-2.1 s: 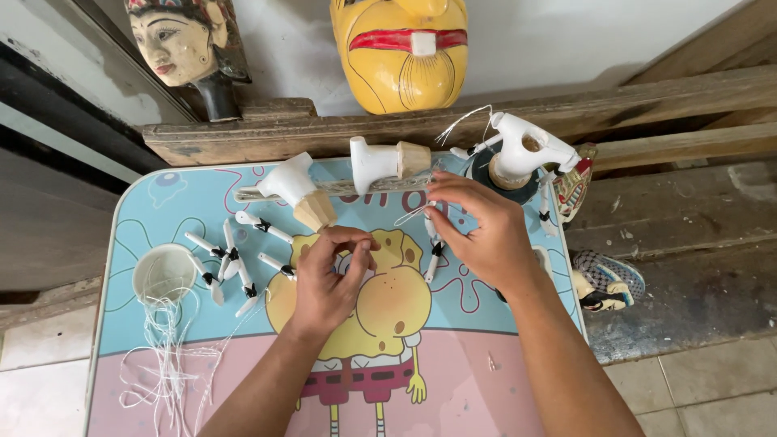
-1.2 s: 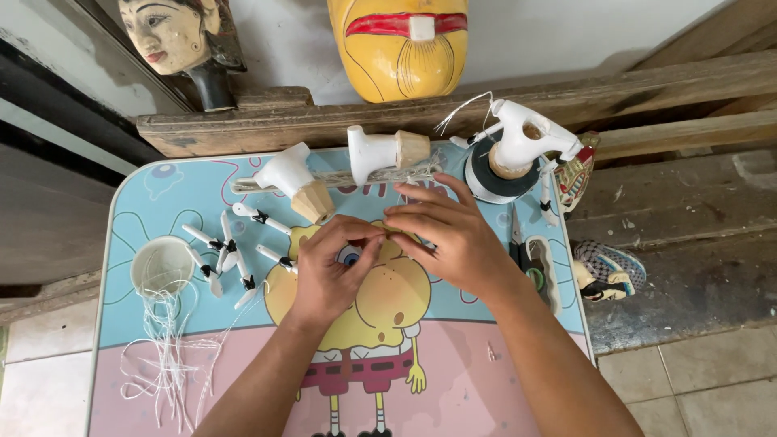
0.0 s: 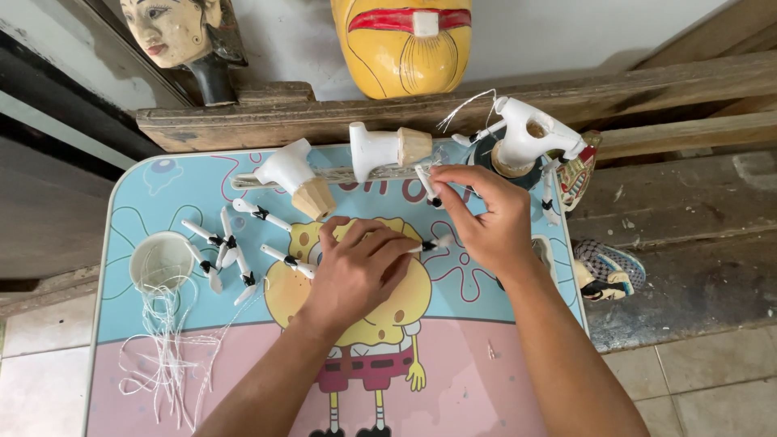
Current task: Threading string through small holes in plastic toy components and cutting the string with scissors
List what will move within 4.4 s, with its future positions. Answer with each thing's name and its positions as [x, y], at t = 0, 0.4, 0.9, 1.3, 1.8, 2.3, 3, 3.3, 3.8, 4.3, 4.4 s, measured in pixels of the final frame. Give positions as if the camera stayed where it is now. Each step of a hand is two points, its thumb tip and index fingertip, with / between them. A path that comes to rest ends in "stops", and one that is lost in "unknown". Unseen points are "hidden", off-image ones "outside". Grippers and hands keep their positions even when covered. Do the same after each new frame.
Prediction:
white jointed puppet arm with black band: [431, 194] [441, 206] [448, 215] hidden hidden hidden hidden hidden hidden hidden hidden
white jointed puppet arm with black band: [427, 246] [383, 241] [373, 234] [371, 222] [375, 224] [376, 224] [377, 225] [378, 227] [381, 228] [378, 235] [388, 231]
short piece of white string: hidden [410, 205] [402, 212] [396, 218] [393, 219] [392, 220] [392, 220] hidden hidden hidden hidden
left hand: [406, 252]/[411, 247] [386, 243]/[373, 221] [383, 235]/[381, 214] [374, 229]/[369, 207] [377, 231]/[375, 202] [379, 232]/[379, 204] [379, 231]/[379, 209] [381, 231]/[381, 210] [383, 234]/[376, 207] [391, 241]/[389, 221] [386, 236]/[387, 225]
right hand: [437, 181]/[433, 180] [426, 200]/[420, 200] [418, 203]/[412, 201] [409, 213]/[405, 213] [405, 213]/[402, 215] [403, 214]/[401, 218] [399, 217]/[400, 225] [400, 218]/[398, 226] [399, 218]/[391, 222] [400, 229]/[392, 221] [397, 232]/[391, 224]

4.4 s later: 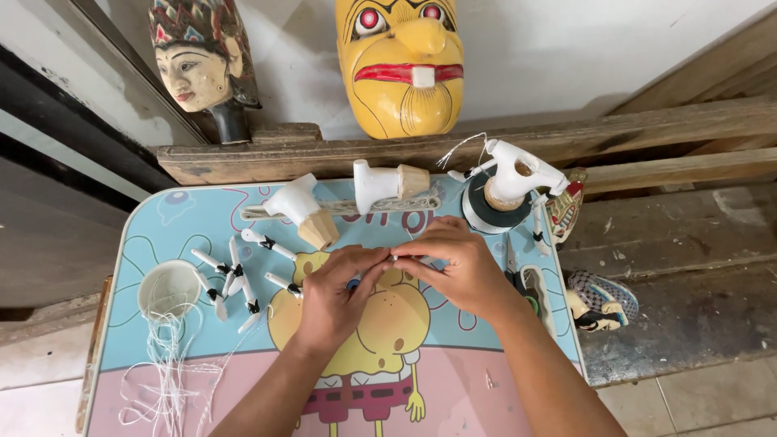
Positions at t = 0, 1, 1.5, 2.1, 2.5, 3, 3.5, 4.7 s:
white jointed puppet arm with black band: [388, 260] [381, 249] [387, 235] [388, 253] [393, 254] [383, 248] [385, 243] [401, 250]
short piece of white string: hidden [394, 251] [398, 249] [386, 267] [387, 266] [389, 261] [384, 256] [395, 257]
left hand: [387, 265]/[388, 254] [353, 261]/[358, 257] [352, 262]/[359, 262] [396, 267]/[393, 258] [389, 268]/[389, 268] [370, 265]/[374, 268] [357, 260]/[360, 267] [412, 285]/[401, 240]
right hand: [397, 261]/[391, 253] [409, 250]/[402, 241] [416, 240]/[408, 233] [403, 258]/[396, 253] [406, 257]/[400, 253] [409, 255]/[405, 249] stops

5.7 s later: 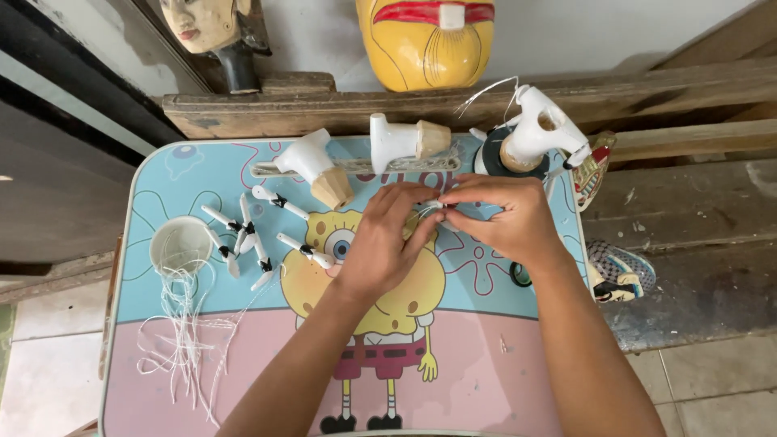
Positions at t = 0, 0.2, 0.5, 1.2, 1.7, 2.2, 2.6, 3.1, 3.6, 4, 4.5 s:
white jointed puppet arm with black band: [425, 208] [428, 209] [423, 211] [405, 214] stops
short piece of white string: [427, 210] [439, 207] [436, 207] [444, 200] stops
black and green scissors: [520, 269] [520, 269] [520, 269] [520, 269] [538, 255] [543, 256] [524, 252] [512, 231] [508, 234] [512, 226] [513, 222]
left hand: [442, 216]/[437, 194] [440, 211]/[435, 197] [441, 214]/[439, 198] [437, 214]/[436, 198] [434, 212]/[435, 199] [434, 212]/[434, 198] [432, 211]/[434, 197] [432, 212]/[433, 196] [432, 206]/[434, 196] stops
right hand: [446, 210]/[446, 201] [443, 211]/[443, 203] [443, 210]/[442, 199] [522, 252]/[527, 249] [518, 278]/[555, 264] [559, 285]/[558, 265] [546, 279]/[524, 283] [544, 271]/[509, 260] [500, 245]/[492, 264] [499, 236]/[493, 255] [502, 231]/[494, 251]

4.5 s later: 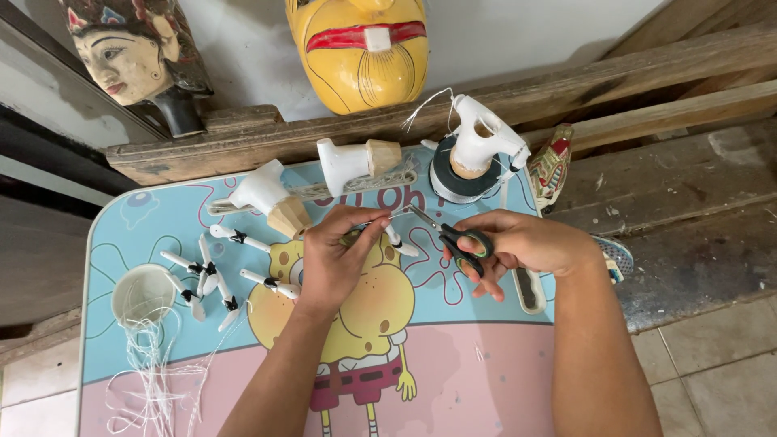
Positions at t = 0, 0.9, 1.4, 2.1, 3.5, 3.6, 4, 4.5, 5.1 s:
white jointed puppet arm with black band: [397, 243] [392, 251] [393, 254] [391, 239] [389, 243] [389, 243] [392, 238] [393, 224] [406, 234]
white jointed puppet arm with black band: [361, 229] hidden hidden [379, 225] [381, 222] [382, 223] [384, 217] [388, 203] [397, 208]
short piece of white string: [401, 212] [395, 223] [397, 227] [361, 214] [378, 205] [378, 205] [378, 201] [387, 175] [396, 174]
black and green scissors: [450, 235] [445, 247] [431, 263] stops
left hand: [384, 221]/[387, 213] [383, 227]/[382, 214] [388, 232]/[382, 214] [374, 227]/[368, 193] [354, 219]/[361, 192] [353, 219]/[362, 194] [347, 208]/[351, 198] [321, 221]/[339, 220] [358, 217]/[361, 245]
right hand: [457, 240]/[454, 260] [462, 266]/[457, 244] [416, 236]/[399, 201] [400, 219]/[395, 202] [407, 218]/[403, 207] [406, 222]/[401, 209] [410, 214]/[406, 201] [417, 198]/[414, 185] [427, 199]/[423, 183]

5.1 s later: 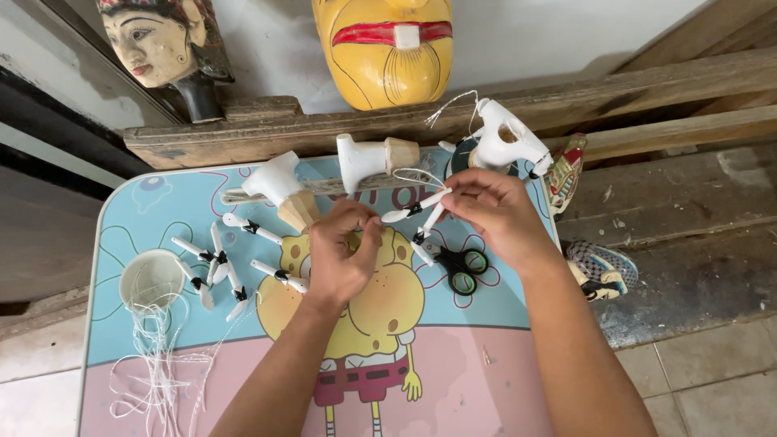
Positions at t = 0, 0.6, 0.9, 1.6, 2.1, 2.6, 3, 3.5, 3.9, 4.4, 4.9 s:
white jointed puppet arm with black band: [421, 235] [422, 235] [423, 240] [397, 267] [403, 269] [406, 262] [417, 248] [402, 249] [393, 256] [412, 248] [399, 255]
white jointed puppet arm with black band: [414, 209] [412, 215] [410, 219] [394, 240] [394, 234] [394, 232] [391, 237] [384, 245] hidden hidden hidden
short piece of white string: [415, 175] [409, 185] [408, 188] [383, 215] [377, 212] [382, 211] [385, 213] [379, 209] [377, 216] [391, 206] [388, 208]
left hand: [375, 216]/[376, 244] [367, 226]/[391, 191] [368, 229]/[401, 200] [404, 233]/[401, 230] [399, 225]/[393, 219] [398, 220]/[389, 216] [400, 221]/[391, 217] [392, 219]/[385, 217] [397, 223]/[389, 218] [400, 223]/[388, 203] [402, 226]/[381, 210]
right hand: [445, 202]/[441, 185] [441, 206]/[438, 191] [437, 209]/[434, 196] [407, 246]/[406, 233] [410, 247]/[404, 237] [418, 238]/[414, 233] [425, 228]/[425, 222] [422, 226]/[423, 222] [410, 229]/[410, 225] [420, 228]/[422, 222] [415, 220]/[416, 214]

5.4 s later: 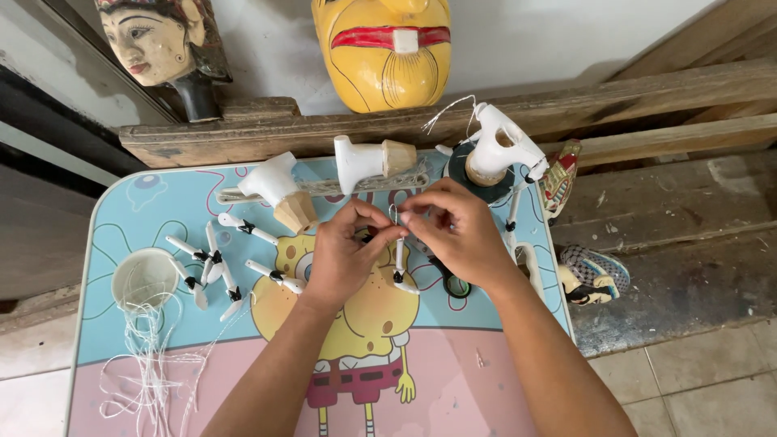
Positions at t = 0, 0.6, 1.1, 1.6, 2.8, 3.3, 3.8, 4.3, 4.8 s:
white jointed puppet arm with black band: [399, 272] [398, 272] [397, 271] [397, 268] [397, 258] stops
left hand: [406, 232]/[386, 224] [408, 231]/[400, 225] [385, 219]/[395, 229] [388, 217]/[394, 224] [384, 217]/[386, 213] [384, 215]/[389, 209] [382, 215]/[387, 209] [387, 215]/[390, 208] [392, 219]/[393, 216]
right hand: [409, 217]/[403, 205] [404, 212]/[402, 202] [404, 222]/[403, 212] [399, 228]/[388, 241] [399, 217]/[396, 217] [398, 218]/[394, 212] stops

